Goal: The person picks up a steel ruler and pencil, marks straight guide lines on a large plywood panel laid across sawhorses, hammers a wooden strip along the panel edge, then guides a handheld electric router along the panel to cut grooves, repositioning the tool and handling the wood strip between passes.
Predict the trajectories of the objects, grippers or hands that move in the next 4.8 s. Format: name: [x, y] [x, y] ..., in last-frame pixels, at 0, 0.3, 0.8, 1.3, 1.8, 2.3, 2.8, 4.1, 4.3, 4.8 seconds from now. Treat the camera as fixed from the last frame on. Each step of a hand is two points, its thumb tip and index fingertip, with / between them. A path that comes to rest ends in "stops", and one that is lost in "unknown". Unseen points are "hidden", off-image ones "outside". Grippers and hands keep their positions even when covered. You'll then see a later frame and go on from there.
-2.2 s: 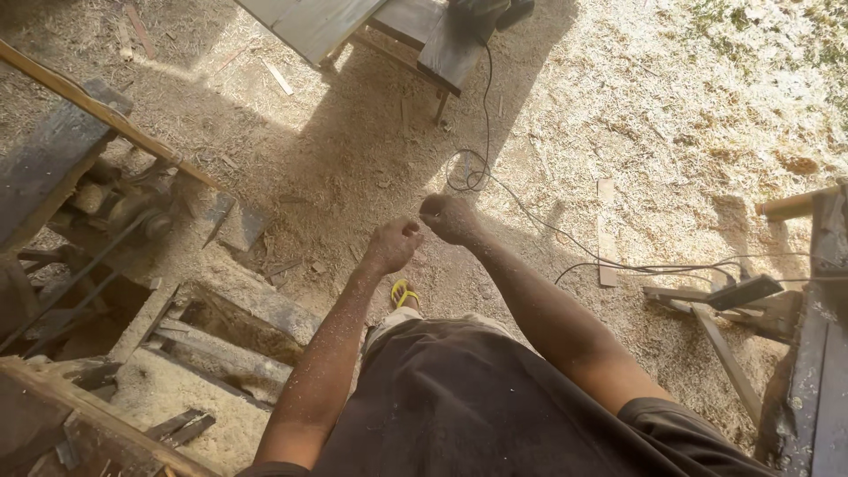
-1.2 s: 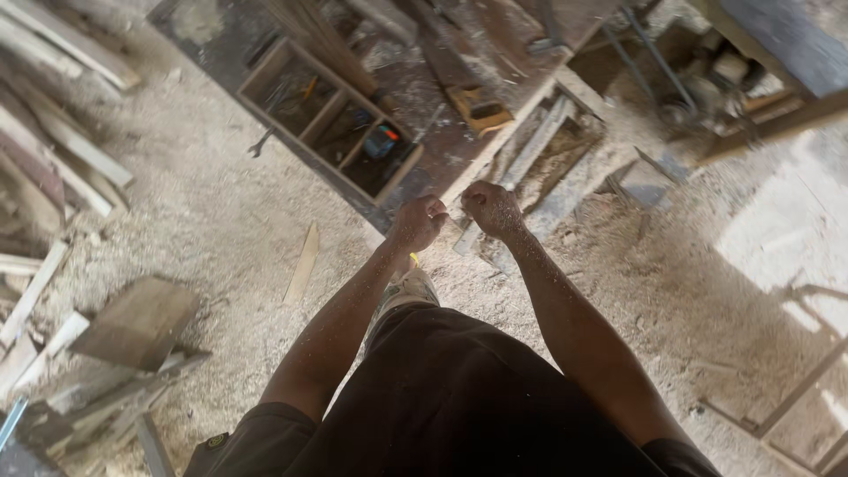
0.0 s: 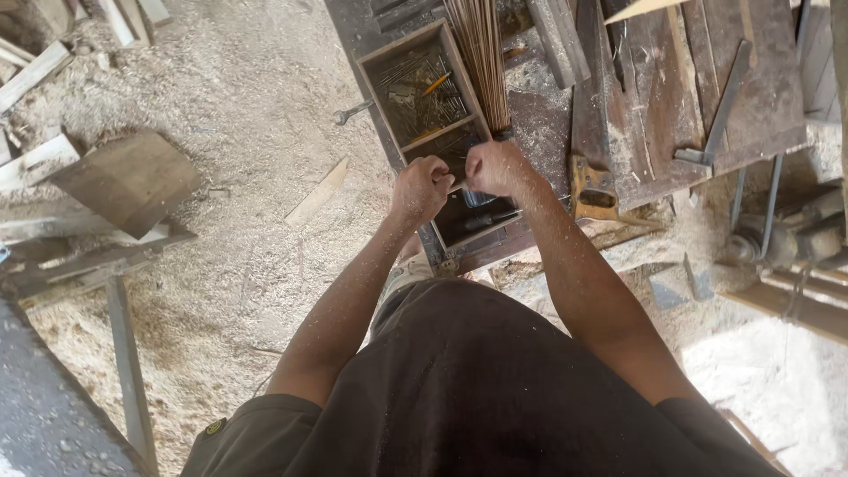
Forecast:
small metal nail: hidden [468, 155] [364, 274] [266, 385] [255, 428] outside outside hidden hidden hidden
left hand: [448, 178]/[442, 171] [448, 211]/[441, 211] [362, 310]/[352, 304] [306, 413]/[296, 409] [273, 452]/[267, 448] outside outside outside outside outside
right hand: [467, 187]/[472, 172] [484, 189]/[471, 168] [360, 268]/[348, 256] [294, 377]/[279, 369] [263, 432]/[250, 425] outside outside outside outside outside

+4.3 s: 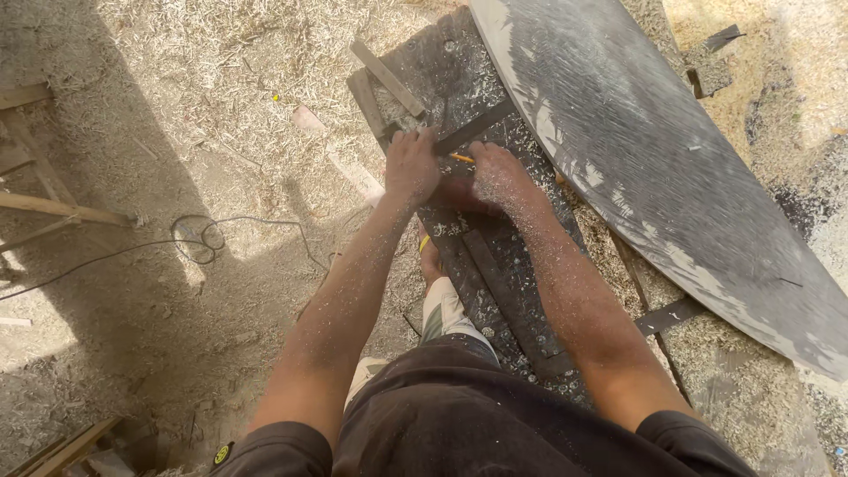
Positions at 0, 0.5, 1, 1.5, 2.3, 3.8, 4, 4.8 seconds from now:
steel try square ruler: [464, 133] [360, 323] outside outside outside outside outside outside
yellow-orange pencil: [462, 159] [398, 262] outside outside outside outside outside outside
left hand: [432, 150]/[436, 129] [393, 281]/[397, 286] outside outside outside outside outside outside
right hand: [476, 175]/[472, 153] [394, 290]/[393, 278] outside outside outside outside outside outside

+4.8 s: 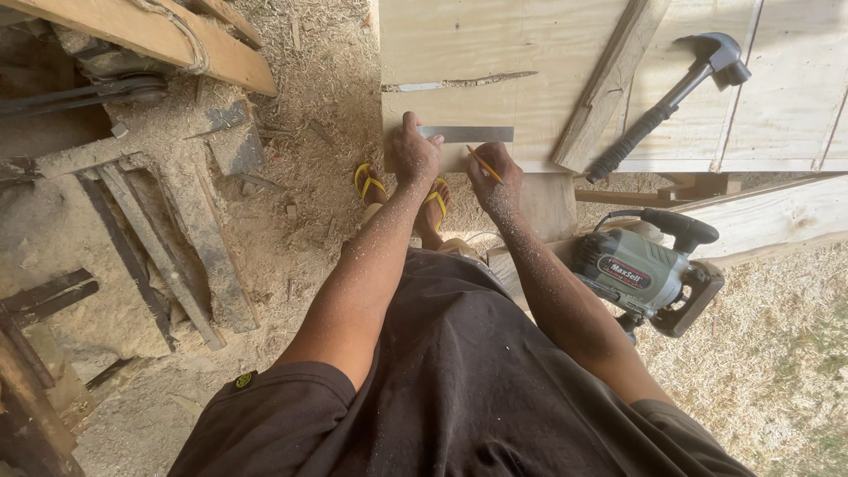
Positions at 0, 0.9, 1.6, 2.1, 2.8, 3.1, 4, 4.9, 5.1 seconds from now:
left hand: [444, 129]/[420, 114] [443, 129]/[418, 113] [443, 131]/[419, 116] [448, 133]/[424, 118] [449, 134]/[425, 119] [448, 134]/[424, 119] [431, 131]/[419, 109] [456, 186]/[467, 159] [458, 177]/[468, 153]
right hand: [463, 139]/[473, 135] [459, 136]/[471, 134] [463, 138]/[475, 139] [468, 140]/[481, 141] [470, 141]/[482, 143] [470, 140]/[482, 143] [482, 146]/[476, 158] [463, 157]/[477, 173] [461, 170]/[471, 178]

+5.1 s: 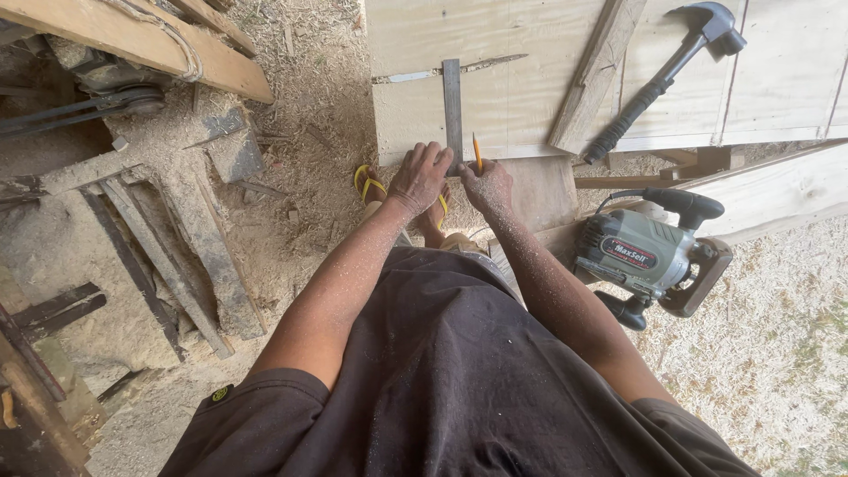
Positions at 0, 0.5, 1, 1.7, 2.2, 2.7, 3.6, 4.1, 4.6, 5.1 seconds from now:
steel try square ruler: [453, 114] [453, 115] [452, 113] [452, 112] [450, 111] [449, 111] [449, 110] [448, 111] [206, 239] outside
yellow-orange pencil: [477, 151] [482, 153] [500, 149] [477, 158] [477, 132] [469, 94] [477, 174] [482, 158] [261, 243] [137, 454]
left hand: [450, 163]/[458, 137] [446, 190]/[469, 121] [436, 171]/[466, 122] [437, 155]/[461, 114] [438, 146]/[462, 110] [435, 162]/[459, 114] [432, 155]/[461, 109] [448, 157]/[438, 150] [275, 256]/[254, 240] [186, 447]/[163, 454]
right hand: [451, 154]/[462, 161] [453, 151]/[449, 155] [486, 121]/[476, 140] [460, 139]/[460, 117] [460, 107]/[463, 79] [448, 66]/[454, 28] [458, 155]/[457, 132] [457, 158]/[467, 169] [254, 260]/[272, 252] [150, 459]/[157, 455]

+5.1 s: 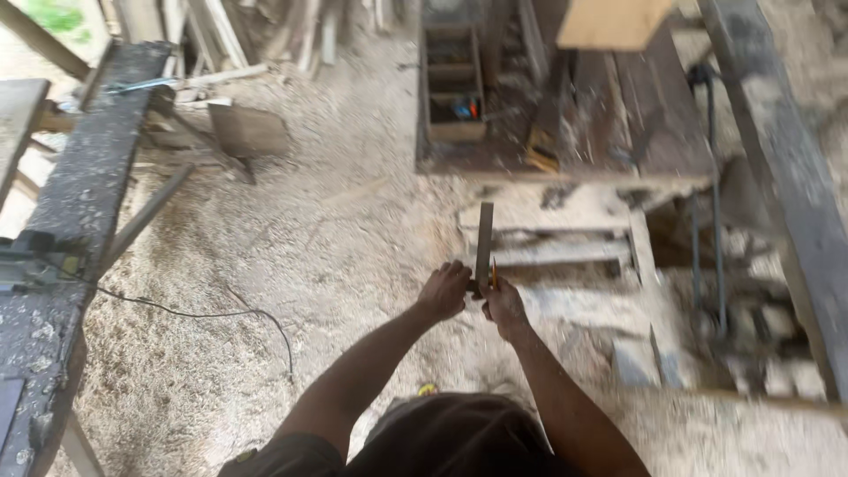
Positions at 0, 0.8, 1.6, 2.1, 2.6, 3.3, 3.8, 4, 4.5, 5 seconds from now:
steel try square ruler: [484, 246] [461, 100] [463, 104] [462, 92] [456, 85] [458, 84] hidden hidden hidden hidden
yellow-orange pencil: [494, 276] [481, 124] [491, 112] [478, 116] [480, 108] [485, 109] hidden hidden hidden hidden
left hand: [462, 295]/[469, 278] [455, 156]/[460, 141] [455, 149]/[459, 133] [461, 141]/[462, 125] [442, 141]/[441, 124] [488, 222]/[493, 202] [553, 400]/[571, 393] [526, 472]/[552, 471] outside outside
right hand: [480, 278]/[474, 277] [469, 129]/[465, 137] [488, 131]/[494, 117] [481, 129]/[486, 123] [469, 119]/[482, 115] [512, 195]/[524, 194] [591, 432]/[594, 444] outside outside outside

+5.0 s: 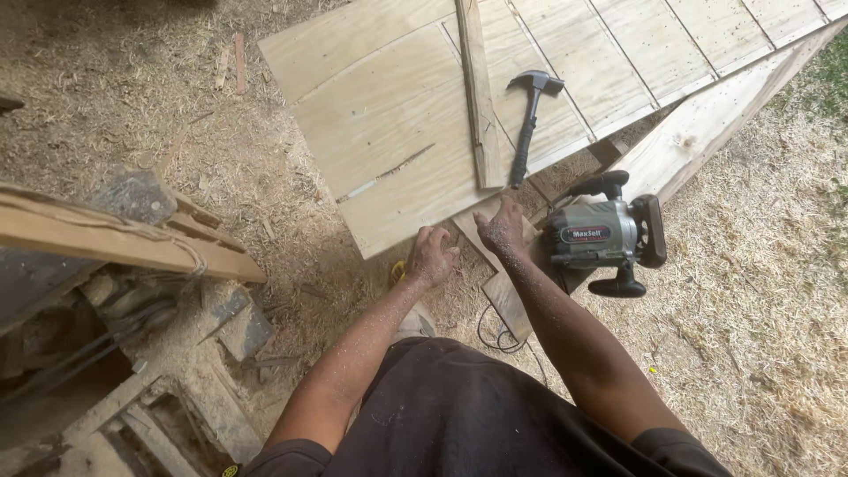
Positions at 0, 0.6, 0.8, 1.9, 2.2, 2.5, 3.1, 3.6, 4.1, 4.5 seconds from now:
long wooden strip: [478, 82] [461, 86] [408, 92] [373, 136] [350, 156] [357, 156] [368, 161] [369, 166] stops
claw hammer with black grip: [529, 125] [529, 125] [529, 125] [455, 145] [431, 169] [431, 177] stops
left hand: [460, 247]/[449, 228] [441, 175]/[421, 169] [445, 172]/[408, 166] [419, 223]/[377, 203] [407, 215]/[361, 201] [418, 216]/[368, 201] [418, 220]/[372, 205] [418, 222]/[374, 209] [426, 228]/[384, 222] [417, 221]/[381, 217]
right hand: [472, 210]/[506, 186] [436, 179]/[455, 171] [424, 211]/[440, 185] [461, 195]/[467, 183] [447, 208]/[453, 215] [436, 210]/[449, 217] [441, 208]/[451, 217] [442, 212]/[451, 216] [441, 212]/[450, 217] [434, 209]/[452, 218]

